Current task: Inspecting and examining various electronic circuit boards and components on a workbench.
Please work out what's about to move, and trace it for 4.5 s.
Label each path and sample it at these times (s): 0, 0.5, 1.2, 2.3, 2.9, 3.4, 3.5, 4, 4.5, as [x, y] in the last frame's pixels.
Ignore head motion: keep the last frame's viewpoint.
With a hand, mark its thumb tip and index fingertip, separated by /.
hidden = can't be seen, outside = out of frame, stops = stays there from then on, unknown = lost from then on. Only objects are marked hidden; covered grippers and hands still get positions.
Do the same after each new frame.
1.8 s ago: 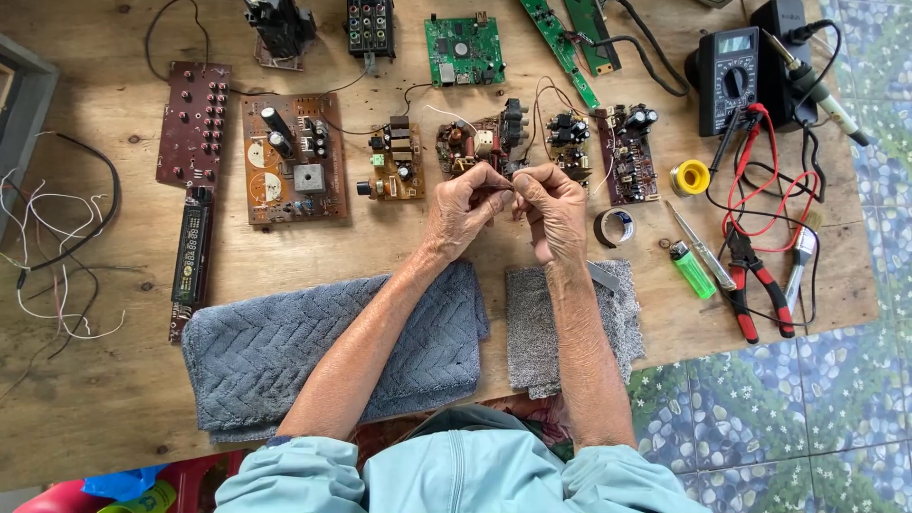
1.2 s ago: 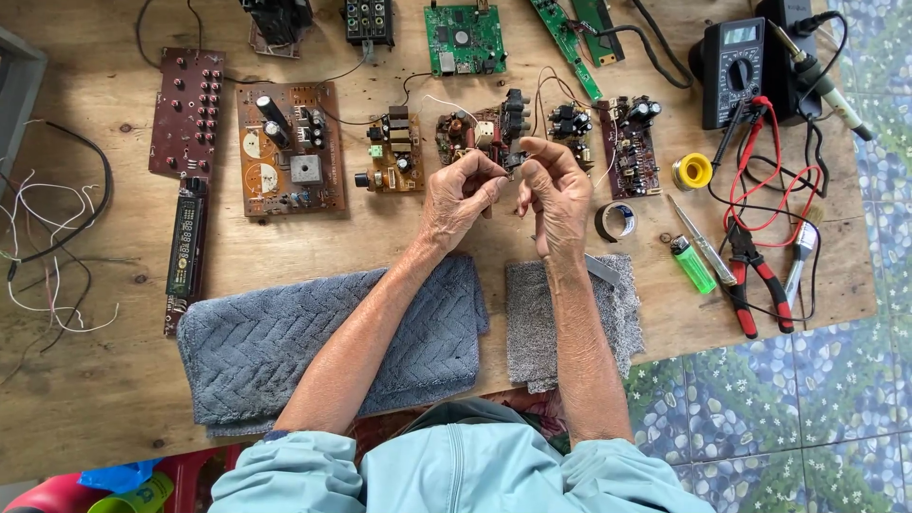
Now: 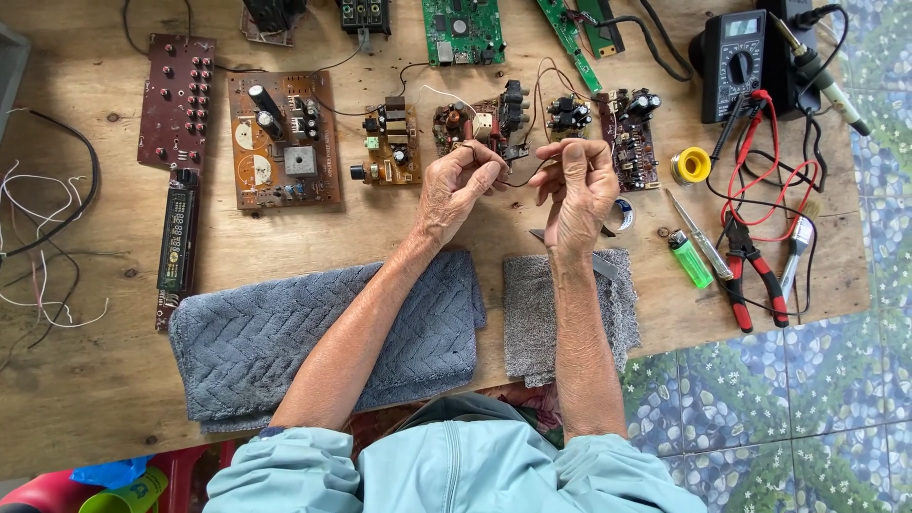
thin dark wire: [516, 185] [525, 186] [497, 203] [503, 161] [511, 175] stops
left hand: [497, 162]/[504, 164] [493, 153]/[508, 153] [492, 153]/[510, 151] [500, 171]/[516, 174] [507, 180]/[525, 176] [507, 183]/[525, 183] [504, 183]/[525, 180] [501, 185]/[521, 185] [500, 183]/[523, 190]
right hand: [575, 142]/[564, 147] [583, 142]/[574, 143] [514, 160]/[511, 158] [518, 157]/[518, 151] [543, 145]/[543, 147] [557, 142]/[555, 144] [558, 142]/[556, 144] [560, 143]/[557, 145] [549, 143]/[553, 150]

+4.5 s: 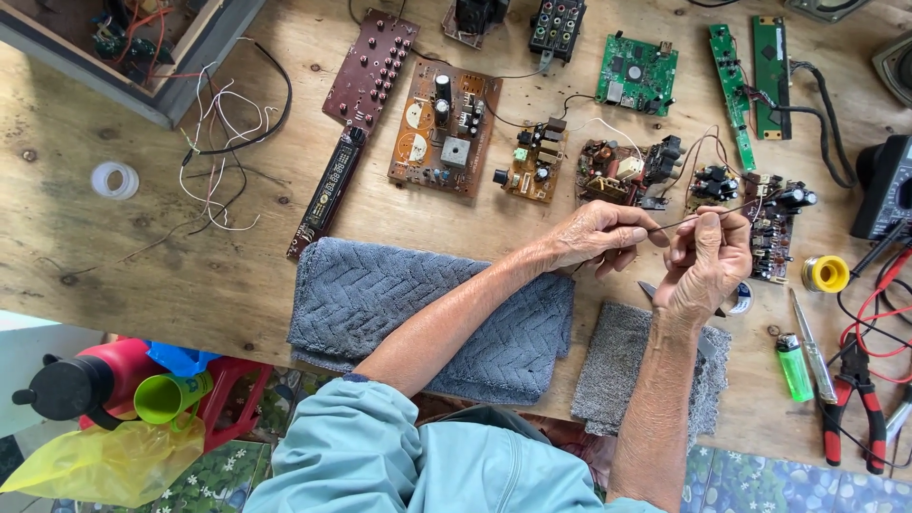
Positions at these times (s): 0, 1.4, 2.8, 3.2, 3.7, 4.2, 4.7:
thin dark wire: [660, 229] [655, 240] [584, 202] [587, 214] [597, 232] [412, 113] [383, 124]
left hand: [646, 233]/[664, 246] [649, 244]/[663, 258] [588, 246]/[598, 258] [583, 239]/[590, 251] [587, 249]/[585, 260] [415, 120]/[424, 103] [376, 106]/[372, 106]
right hand: [706, 210]/[706, 217] [702, 212]/[694, 217] [604, 107]/[595, 107] [570, 99]/[565, 102] [577, 103]/[556, 105] [446, 129]/[447, 113] [431, 114]/[441, 98]

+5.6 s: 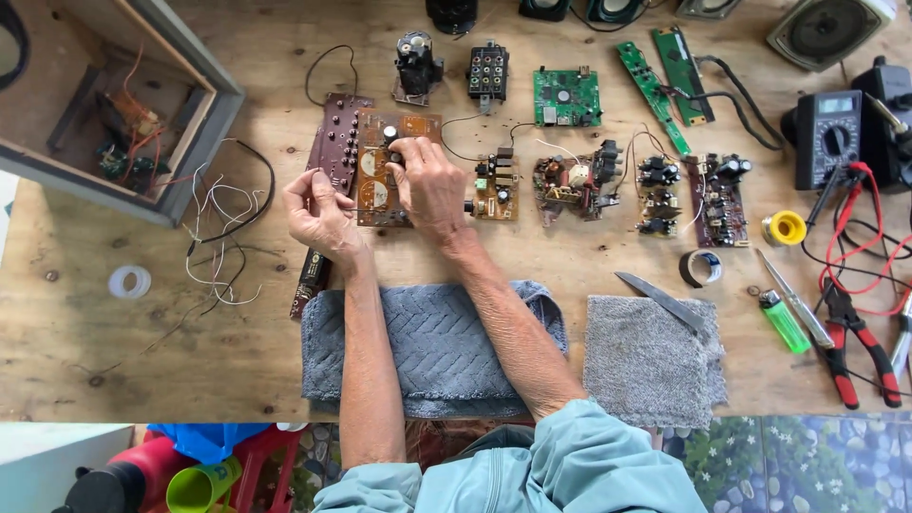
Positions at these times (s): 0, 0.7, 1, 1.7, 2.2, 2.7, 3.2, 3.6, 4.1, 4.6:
thin dark wire: [322, 188] [359, 212] [356, 217] [331, 167] [320, 170] [315, 170] [314, 171] [315, 169] [318, 170] [355, 162]
large orange-brown circuit board with capacitors: [398, 170] [390, 155] [395, 144] [396, 148] [396, 148] [399, 150] [394, 153] [392, 154] [391, 156] [398, 152]
left hand: [322, 174]/[320, 172] [327, 176]/[325, 170] [323, 179]/[323, 171] [326, 174]/[323, 176] [314, 178]/[312, 174] [307, 183]/[308, 179] [305, 183]/[306, 179] [308, 183]/[310, 179] [312, 183]/[313, 179] [347, 175]/[352, 172]
right hand: [389, 167]/[393, 152] [401, 146]/[403, 133] [407, 140]/[412, 128] [408, 140]/[411, 126] [409, 140]/[411, 125] [413, 138]/[413, 123] [405, 143]/[405, 130] stops

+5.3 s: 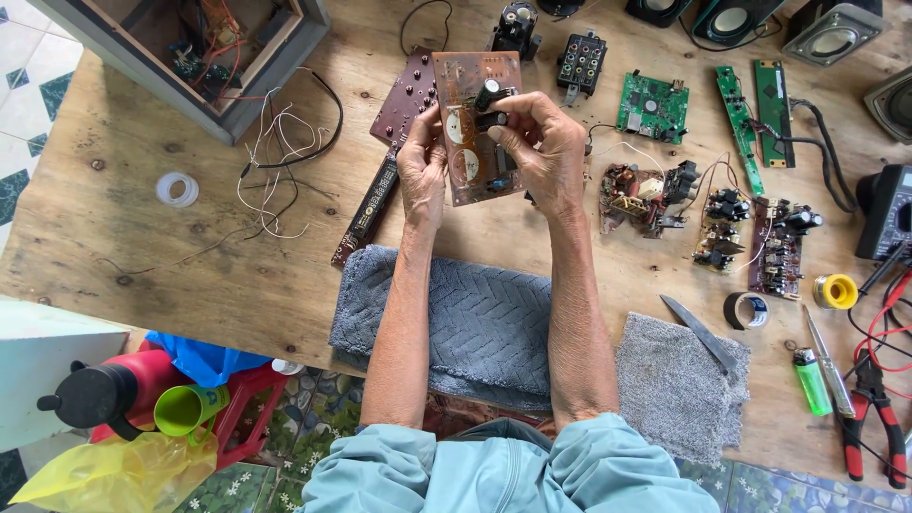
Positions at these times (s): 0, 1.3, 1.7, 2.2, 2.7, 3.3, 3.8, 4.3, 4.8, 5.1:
thin dark wire: [435, 125] [444, 128] [446, 127] [453, 134] [456, 138] [437, 130] [438, 128] [425, 158] [422, 168] [422, 175]
large orange-brown circuit board with capacitors: [480, 127] [486, 113] [493, 108] [491, 109] [496, 109] [485, 121] [478, 130] [469, 151] [468, 160] [464, 166]
left hand: [447, 136]/[445, 101] [443, 130]/[441, 127] [437, 128]/[444, 125] [452, 134]/[450, 132] [452, 136]/[451, 140] [433, 129]/[430, 134] [430, 130]/[433, 133] [426, 128]/[424, 124] [419, 127]/[418, 125] [415, 127]/[414, 125]
right hand: [486, 130]/[494, 111] [492, 120]/[499, 104] [500, 114]/[505, 98] [503, 114]/[509, 95] [516, 107]/[526, 94] [504, 117]/[511, 102] [494, 124]/[501, 109] [483, 144]/[486, 127] [478, 153]/[484, 131] [472, 162]/[477, 140]

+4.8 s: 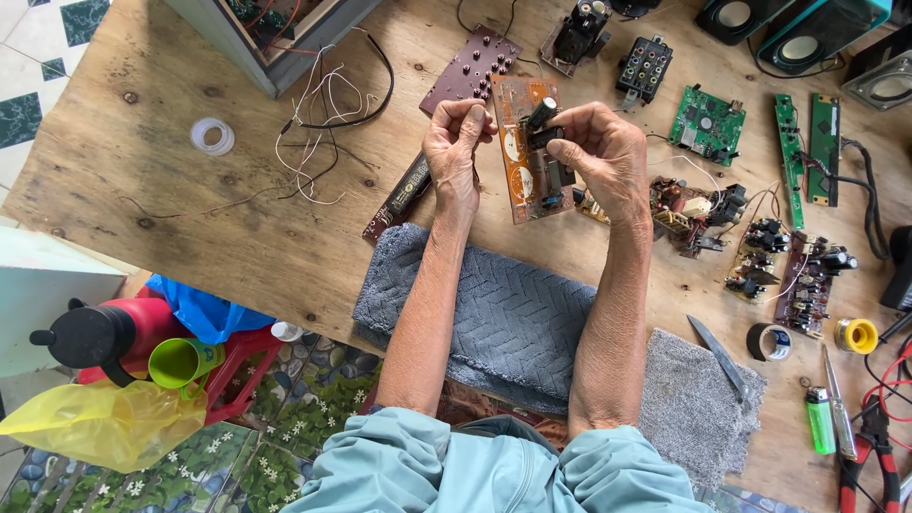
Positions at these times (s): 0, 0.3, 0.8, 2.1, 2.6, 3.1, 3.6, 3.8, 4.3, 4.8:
thin dark wire: [475, 150] [473, 157] [474, 163] [521, 126] [529, 125] [504, 127] [491, 110] [490, 107] [483, 106] [483, 105]
left hand: [481, 107]/[478, 104] [476, 106]/[474, 104] [472, 104]/[472, 106] [520, 119]/[517, 121] [530, 122]/[524, 123] [506, 113]/[502, 111] [492, 112]/[489, 108] [487, 106]/[488, 106] [481, 106]/[478, 103] [482, 108]/[479, 106]
right hand: [543, 142]/[553, 121] [534, 151]/[543, 129] [544, 142]/[553, 122] [520, 131]/[528, 128] [540, 115]/[544, 126] [522, 147]/[535, 138] [544, 157]/[550, 136] [539, 157]/[546, 138] stops

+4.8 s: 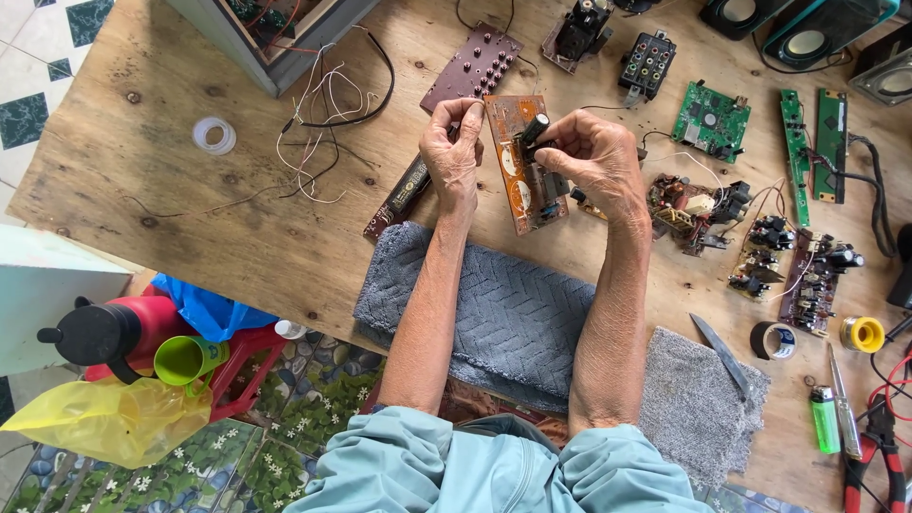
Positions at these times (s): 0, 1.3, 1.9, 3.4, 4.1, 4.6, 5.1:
thin dark wire: [482, 103] [485, 108] [485, 109] [485, 107] [497, 105] [505, 108] [507, 103]
large orange-brown circuit board with capacitors: [524, 162] [528, 163] [527, 165] [503, 178] [520, 179] [536, 174] [529, 178]
left hand: [481, 106]/[478, 103] [486, 110]/[483, 105] [484, 111]/[485, 106] [485, 110]/[488, 106] [492, 110]/[493, 100] [502, 113]/[498, 107] [496, 108]/[503, 93]
right hand: [532, 156]/[542, 137] [534, 159]/[542, 140] [536, 161]/[544, 150] [487, 107]/[489, 96] [512, 110]/[508, 107] [526, 103]/[521, 97] [520, 100]/[518, 100]

